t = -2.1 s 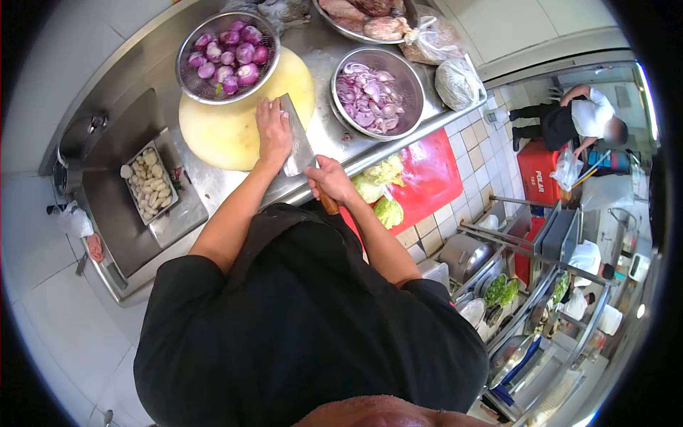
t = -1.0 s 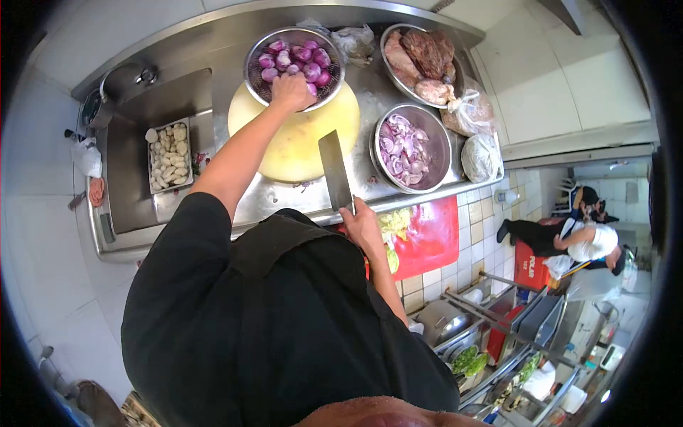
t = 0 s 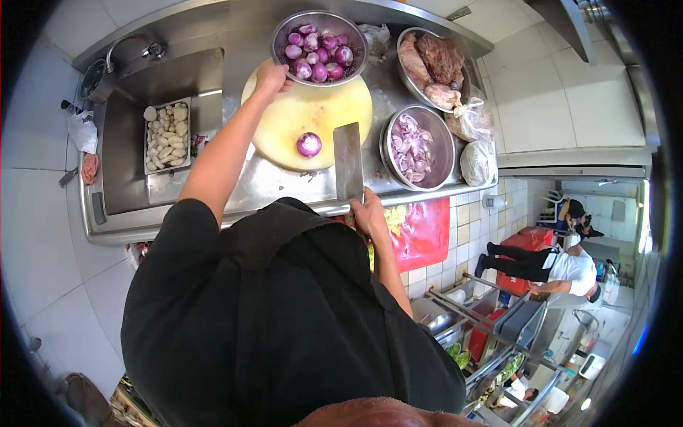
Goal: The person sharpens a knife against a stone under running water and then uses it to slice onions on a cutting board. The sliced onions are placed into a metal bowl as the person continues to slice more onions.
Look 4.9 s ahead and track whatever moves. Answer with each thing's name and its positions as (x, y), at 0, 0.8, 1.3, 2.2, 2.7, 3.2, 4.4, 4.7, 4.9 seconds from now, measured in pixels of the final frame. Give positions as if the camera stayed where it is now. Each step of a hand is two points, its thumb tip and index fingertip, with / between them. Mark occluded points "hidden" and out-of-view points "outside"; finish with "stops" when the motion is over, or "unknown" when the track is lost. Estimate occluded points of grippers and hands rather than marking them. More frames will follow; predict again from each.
steel cleaver: (349, 170) (338, 162) (323, 159) (323, 157) (316, 154) (313, 154) (324, 152) stops
left hand: (289, 66)/(288, 73) (303, 155)/(302, 141) (305, 156)/(305, 142) (297, 152)/(302, 143) (298, 152)/(302, 141) (297, 152)/(301, 141) (303, 147)/(307, 143) stops
right hand: (353, 200)/(353, 197) (350, 197)/(360, 201) (335, 192)/(343, 192) (336, 189)/(342, 193) (332, 186)/(338, 189) stops

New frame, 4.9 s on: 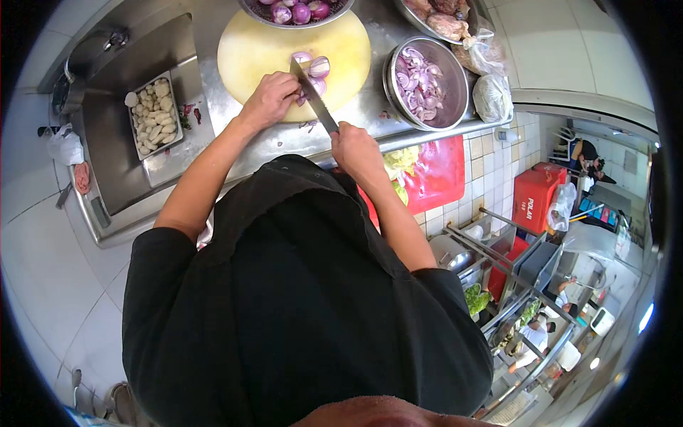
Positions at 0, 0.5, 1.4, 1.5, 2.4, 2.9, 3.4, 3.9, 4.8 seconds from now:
peeled red onion: (297, 96) (296, 96) (296, 96) (298, 95) (329, 77) stops
red onion half: (319, 67) (319, 67) (319, 67) (319, 67) (332, 48) (298, 100) (299, 99) (299, 100) (291, 91)
left hand: (294, 98)/(296, 92) (294, 96)/(296, 90) (293, 96)/(294, 91) (295, 95)/(295, 91) (329, 51)/(326, 40) (294, 108)/(297, 100) (294, 106)/(296, 98) (293, 106)/(296, 95) (296, 100)/(288, 88)
right hand: (334, 134)/(341, 139) (332, 134)/(339, 137) (325, 136)/(332, 137) (326, 131)/(333, 133) (329, 124)/(334, 125) (336, 133)/(343, 134) (333, 136)/(340, 137) (333, 134)/(340, 138) (338, 122)/(346, 126)

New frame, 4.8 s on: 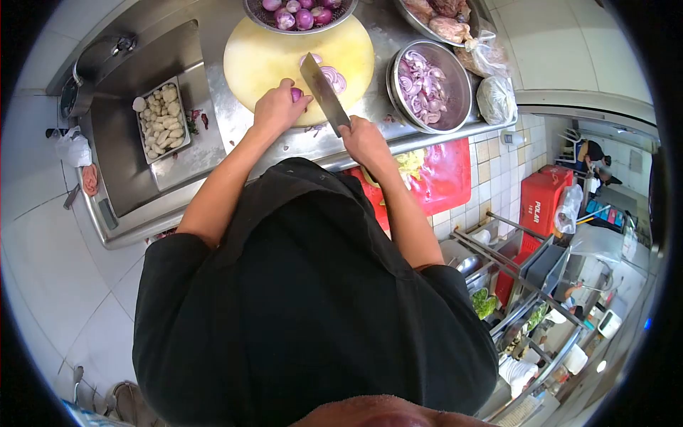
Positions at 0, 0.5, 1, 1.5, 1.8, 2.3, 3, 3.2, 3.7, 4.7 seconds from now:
steel cleaver: (328, 99) (318, 100) (315, 100) (330, 104) (330, 108) (323, 108) (312, 101) (310, 103) (308, 100) (327, 92)
left hand: (301, 104)/(293, 92) (296, 103)/(301, 92) (296, 102)/(298, 94) (307, 98)/(303, 97) (297, 93)/(296, 91) (297, 104)/(300, 94) (296, 104)/(296, 96) (295, 104)/(295, 97) (295, 103)/(295, 96) (291, 92)/(292, 85)
right hand: (342, 126)/(350, 130) (338, 136)/(345, 139) (334, 132)/(341, 133) (345, 138)/(353, 142) (345, 142)/(353, 146) (345, 143)/(354, 146) (332, 134)/(340, 136) (329, 136)/(336, 139) (327, 130)/(335, 133) (349, 128)/(359, 133)

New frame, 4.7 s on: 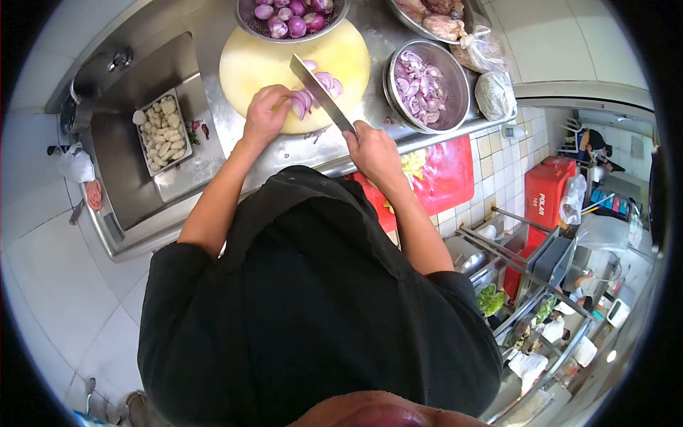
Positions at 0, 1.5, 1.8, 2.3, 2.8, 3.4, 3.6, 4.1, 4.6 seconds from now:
steel cleaver: (323, 99) (317, 110) (309, 108) (299, 118) (313, 105) (299, 108) stops
peeled red onion: hidden (278, 67) (277, 107) (276, 111) (285, 112) stops
left hand: (288, 101)/(288, 94) (290, 75)/(275, 50) (282, 119)/(269, 95) (279, 119)/(273, 100) (289, 120)/(285, 100) (285, 120)/(284, 109) stops
right hand: (347, 135)/(357, 139) (332, 139)/(341, 141) (329, 143)/(340, 145) (321, 150)/(333, 149) (329, 131)/(338, 131) (320, 139)/(330, 140) stops

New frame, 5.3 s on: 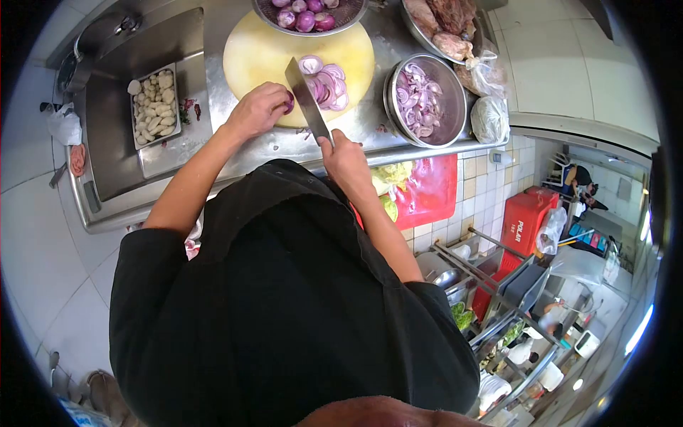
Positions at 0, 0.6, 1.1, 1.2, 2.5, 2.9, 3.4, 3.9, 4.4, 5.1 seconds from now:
steel cleaver: (309, 106) (310, 106) (307, 105) (305, 107) (303, 109) (315, 93) (291, 118) (315, 105) (307, 106) (304, 103)
red onion half: (311, 65) (311, 65) (311, 65) (311, 65) (311, 65) (311, 65) (318, 63) (306, 84) (289, 104) (280, 102)
left hand: (283, 108)/(288, 101) (287, 106)/(290, 98) (286, 105)/(288, 98) (286, 106)/(288, 99) (283, 103)/(285, 97) (286, 94)/(288, 86) (311, 75)/(315, 64) (289, 83)/(298, 70) (282, 112)/(288, 100) (281, 111)/(285, 100)
right hand: (323, 141)/(333, 143) (326, 145)/(334, 150) (323, 142)/(332, 147) (319, 142)/(328, 146) (320, 147)/(329, 151) (328, 129)/(336, 134) (306, 145)/(315, 147) (327, 133)/(334, 135) (323, 143)/(332, 144) (321, 138)/(330, 142)

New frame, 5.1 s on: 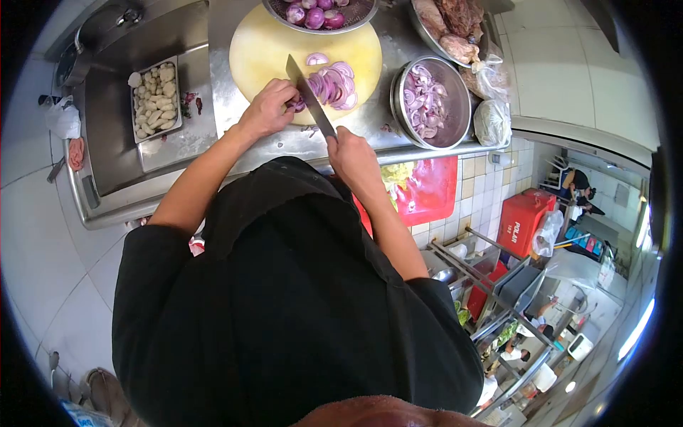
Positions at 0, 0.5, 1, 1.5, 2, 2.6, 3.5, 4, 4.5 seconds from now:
right hand: (329, 137)/(338, 142) (324, 137)/(333, 141) (329, 131)/(336, 135) (334, 144)/(342, 148) (328, 135)/(336, 140) (329, 138)/(338, 142) (320, 134)/(330, 137) (327, 148)/(336, 152) (334, 129)/(346, 130)

